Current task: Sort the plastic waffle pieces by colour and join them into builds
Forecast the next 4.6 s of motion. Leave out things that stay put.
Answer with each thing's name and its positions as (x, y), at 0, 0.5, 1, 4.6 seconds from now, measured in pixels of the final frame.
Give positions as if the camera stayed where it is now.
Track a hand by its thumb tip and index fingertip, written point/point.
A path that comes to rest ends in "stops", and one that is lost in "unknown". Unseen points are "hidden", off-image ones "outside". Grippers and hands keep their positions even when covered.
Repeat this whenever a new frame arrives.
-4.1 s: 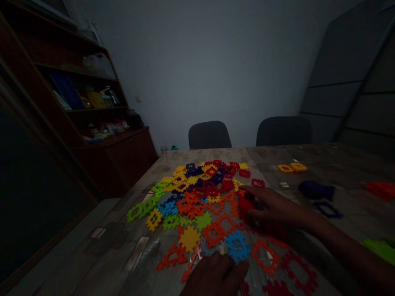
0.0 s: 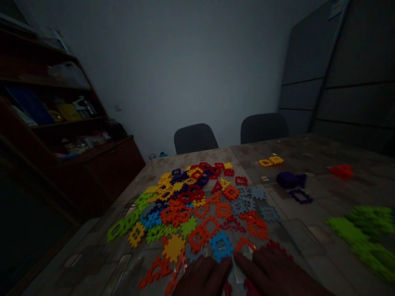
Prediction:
red waffle piece stack: (252, 287) (285, 213) (305, 168) (306, 154)
red waffle piece stack: hidden hidden (239, 237) (294, 156)

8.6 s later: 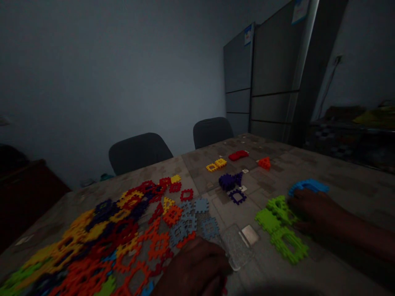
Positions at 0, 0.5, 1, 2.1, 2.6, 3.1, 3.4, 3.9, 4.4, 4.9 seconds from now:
green triangular waffle piece: hidden hidden hidden (301, 218) (301, 218) (301, 218) (301, 218) (301, 220) (302, 203) (252, 211)
left hand: (220, 272)/(235, 271) (224, 253)/(240, 251) (280, 219)/(275, 189) (258, 213)/(251, 195) (258, 221)/(256, 202) (269, 242)/(282, 233) (263, 241)/(275, 234) (257, 243)/(265, 235) (260, 240)/(265, 221) (263, 220)/(256, 193)
right hand: (298, 219)/(289, 209) (306, 207)/(300, 207) (287, 199)/(282, 200) (278, 195)/(277, 200) (292, 195)/(281, 197) (305, 220)/(311, 218) (304, 221)/(311, 220) (309, 226)/(305, 221) (302, 208)/(297, 201) (248, 210)/(249, 204)

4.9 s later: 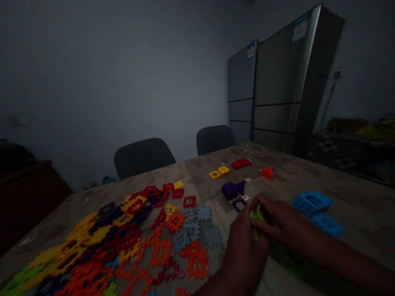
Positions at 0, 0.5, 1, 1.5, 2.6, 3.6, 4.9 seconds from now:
green triangular waffle piece: (256, 220) (251, 237) (258, 252) (259, 259) (244, 266) (256, 251) (282, 213)
green triangular waffle piece: (318, 240) (318, 240) (309, 246) (293, 256) (240, 268) (256, 250) (283, 210)
left hand: (267, 231)/(259, 202) (254, 233)/(246, 224) (260, 251)/(250, 232) (261, 264)/(253, 237) (235, 255)/(242, 244) (256, 252)/(251, 233) (263, 227)/(257, 205)
right hand: (252, 220)/(253, 214) (321, 224)/(319, 227) unknown

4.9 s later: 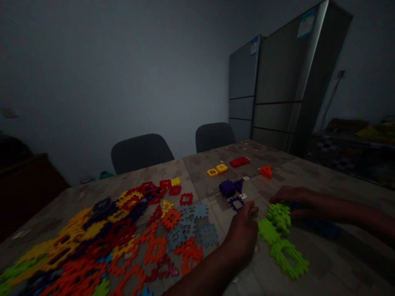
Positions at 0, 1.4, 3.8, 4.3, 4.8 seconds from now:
left hand: (260, 226)/(255, 204) (272, 244)/(272, 217) outside outside outside
right hand: (285, 216)/(268, 204) (289, 222)/(268, 206) outside outside (280, 202)/(277, 196)

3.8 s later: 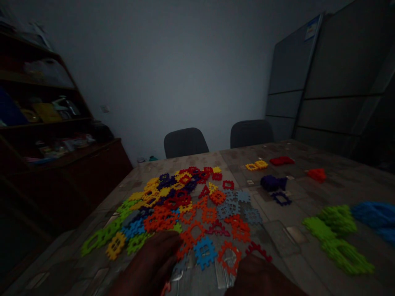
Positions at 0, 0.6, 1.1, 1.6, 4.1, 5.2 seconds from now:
green triangular waffle piece: (338, 215) (338, 215) (338, 215) (338, 215) (323, 218) (326, 210)
green triangular waffle piece: (339, 213) (339, 213) (339, 213) (339, 213) (324, 216) (327, 209)
solid green square waffle piece: (318, 229) (318, 229) (318, 229) (318, 229) (281, 232) (280, 232)
left hand: (174, 253)/(181, 240) (177, 257)/(186, 245) (203, 249)/(210, 236) (304, 236)/(310, 232) (285, 252)/(285, 229) (279, 250)/(287, 228)
right hand: outside (243, 268)/(233, 276) (340, 199)/(333, 195) (329, 201)/(326, 199) (307, 206)/(310, 218) (319, 232)/(300, 204)

